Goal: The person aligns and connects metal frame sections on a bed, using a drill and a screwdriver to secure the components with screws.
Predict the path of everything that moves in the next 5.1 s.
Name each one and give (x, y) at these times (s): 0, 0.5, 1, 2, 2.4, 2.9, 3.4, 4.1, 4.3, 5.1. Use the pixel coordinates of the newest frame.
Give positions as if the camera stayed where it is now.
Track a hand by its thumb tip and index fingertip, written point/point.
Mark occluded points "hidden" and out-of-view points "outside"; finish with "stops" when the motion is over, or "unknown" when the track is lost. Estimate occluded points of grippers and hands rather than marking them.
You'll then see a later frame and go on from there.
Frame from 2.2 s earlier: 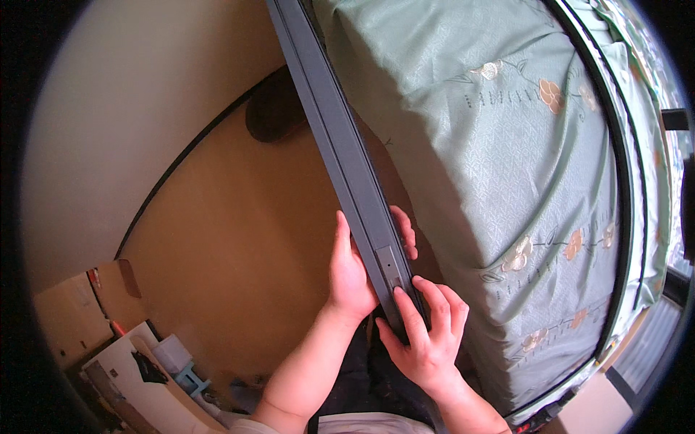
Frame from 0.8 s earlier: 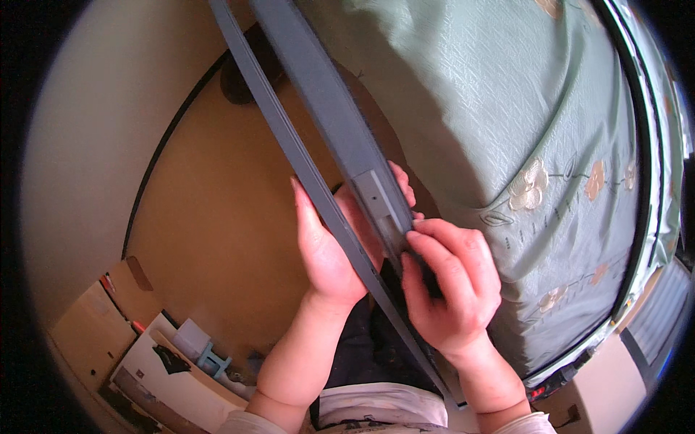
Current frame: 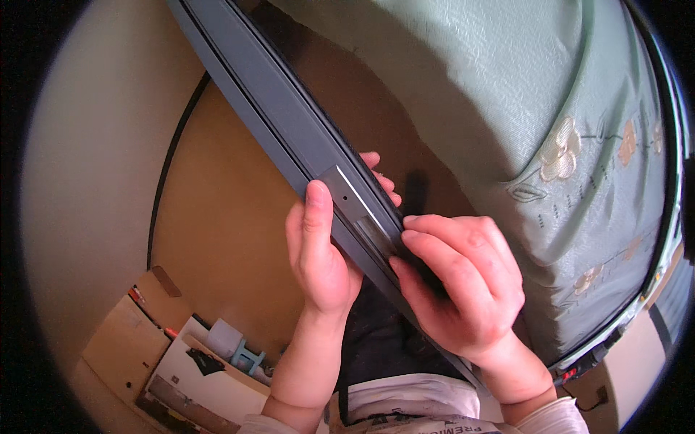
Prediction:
dark gray metal window screen frame: (543, 168) (539, 172) (552, 174) (573, 165) (591, 204) (580, 219) (579, 216) (581, 215) (592, 197) (538, 41)
left hand: (299, 187)/(362, 161) (275, 148)/(359, 173) (264, 170)/(364, 163) (458, 361)/(454, 353) (440, 289)/(444, 281) (331, 124)/(336, 147) (322, 122)/(325, 142) (339, 149)/(344, 170) (380, 212)/(385, 212) outside
right hand: (411, 267)/(420, 238) (404, 282)/(431, 258) (402, 305)/(431, 269) (512, 370)/(509, 363) (507, 370)/(506, 367) (512, 370)/(510, 369) (512, 370)/(509, 371) (506, 370)/(504, 368) (500, 378)/(498, 363) (495, 359)/(492, 355)

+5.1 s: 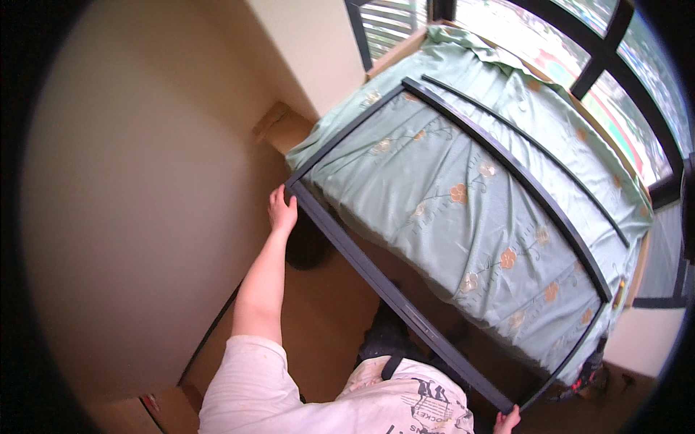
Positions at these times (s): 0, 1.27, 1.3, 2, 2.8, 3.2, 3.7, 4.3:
dark gray metal window screen frame: (462, 233) (459, 238) (465, 240) (471, 247) (466, 251) (463, 247) (481, 258) (494, 268)
left hand: (291, 201)/(279, 190) (289, 185)/(274, 181) (294, 189)/(278, 185) (412, 323)/(413, 324) (410, 326)/(412, 323) (408, 325)/(412, 323) (404, 322)/(408, 319) (395, 314)/(398, 311)
right hand: (514, 403)/(512, 403) (521, 400)/(518, 402) (522, 401)/(518, 402) (428, 327)/(433, 323) (437, 312)/(440, 309) (440, 309)/(443, 302) (504, 401)/(509, 402) (510, 409)/(511, 405)

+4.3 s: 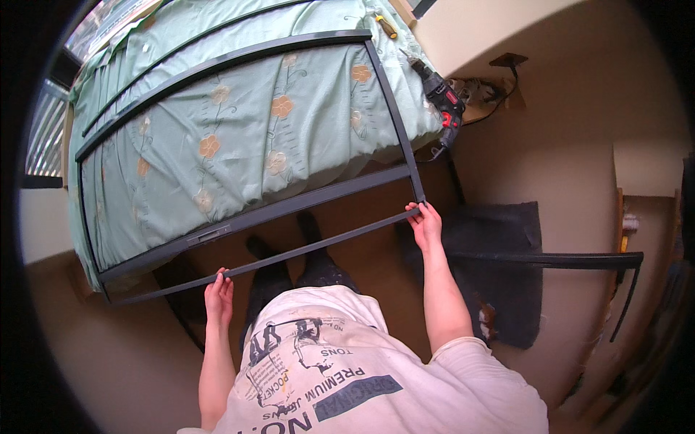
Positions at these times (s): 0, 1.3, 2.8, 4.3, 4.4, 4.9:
left hand: (219, 275)/(222, 269) (219, 274)/(223, 270) (123, 310)/(126, 306) (82, 268)/(82, 267) stops
right hand: (423, 204)/(419, 200) (426, 198)/(420, 195) (440, 192)/(431, 197) (417, 261)/(414, 273) (414, 257)/(411, 270) (389, 264)/(384, 273)

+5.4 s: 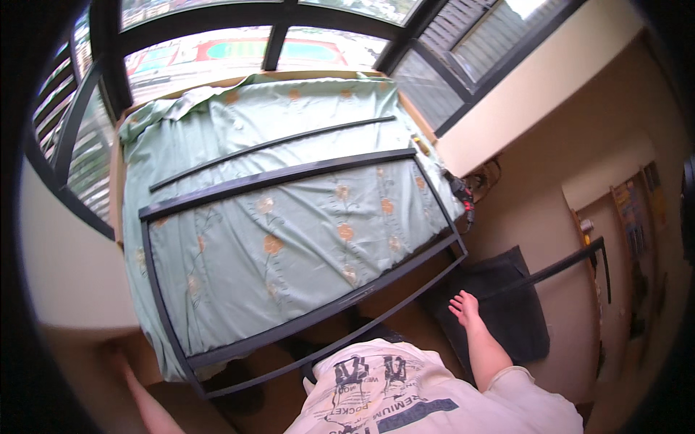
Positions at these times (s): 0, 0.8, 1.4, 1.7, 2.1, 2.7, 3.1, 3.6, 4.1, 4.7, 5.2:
black and red corded drill: (462, 192) (462, 192) (464, 191) (491, 198) (530, 203) (529, 235) (526, 228) (526, 226) (524, 233) (521, 238) (519, 241)
left hand: (112, 344)/(105, 341) (184, 359)/(175, 356) (447, 269)/(445, 268) (471, 232)/(468, 232) (490, 228)/(486, 227) (509, 238)/(506, 235) (517, 242)/(511, 236) (526, 243)/(518, 234) (530, 248)/(524, 243) (548, 247)/(531, 227) (552, 251)/(536, 233)
right hand: (462, 292)/(461, 292) (475, 250)/(472, 251) (468, 203)/(462, 205) (494, 214)/(491, 215) (532, 223)/(529, 220) (534, 254)/(527, 242) (536, 249)/(523, 235) (530, 244)/(517, 237) (520, 250)/(514, 233) (533, 231)/(525, 228) (531, 233)/(524, 229)

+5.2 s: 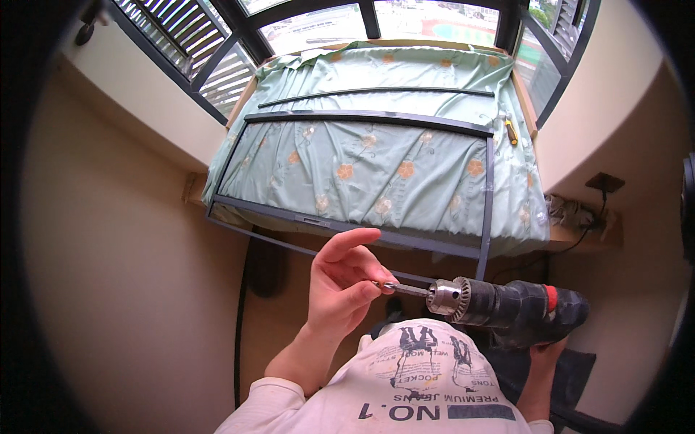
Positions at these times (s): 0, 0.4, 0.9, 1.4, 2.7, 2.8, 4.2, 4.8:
black and red corded drill: (521, 310) (521, 318) (526, 330) (511, 320) (520, 331) (518, 329) (514, 321) (517, 320)
small metal screw: (379, 284) (368, 292) (365, 307) (370, 308) (465, 307) (464, 305) (464, 298) (473, 291)
left hand: (369, 292)/(370, 224) (373, 297)/(358, 234) (376, 311)/(372, 276) (403, 332)/(399, 280) (511, 313)/(508, 310) (508, 311)/(506, 306) (504, 299)/(497, 301) (511, 308)/(498, 296)
right hand: (562, 319)/(556, 303) (564, 323)/(559, 309) (568, 345)/(574, 324) (549, 323)/(543, 308) (527, 358)/(535, 346) (529, 355)/(535, 344) (536, 345)/(543, 334) (546, 339)/(548, 328)

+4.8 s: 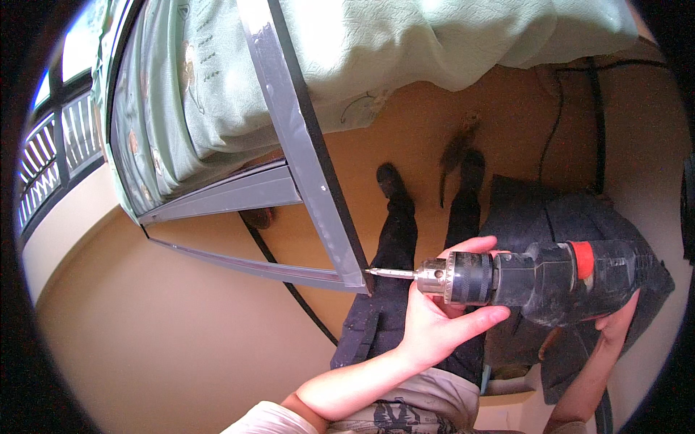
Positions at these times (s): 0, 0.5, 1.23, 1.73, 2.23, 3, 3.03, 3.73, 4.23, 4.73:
black and red corded drill: (548, 282) (548, 279) (547, 275) (546, 274) (547, 275) (483, 423) (471, 429) (220, 377) hidden hidden
left hand: (503, 318)/(482, 237) (506, 314)/(480, 231) (504, 311)/(478, 230) (503, 310)/(477, 229) (504, 307)/(477, 228) outside/(395, 431) outside/(376, 433) (175, 375)/(167, 359) (104, 291)/(108, 269) (238, 281)/(245, 279)
right hand: (603, 328)/(621, 257) (603, 323)/(621, 257) (606, 322)/(622, 254) (605, 317)/(622, 254) (606, 316)/(618, 250) (506, 432)/(546, 373) outside/(534, 383) (305, 391)/(316, 382) unknown

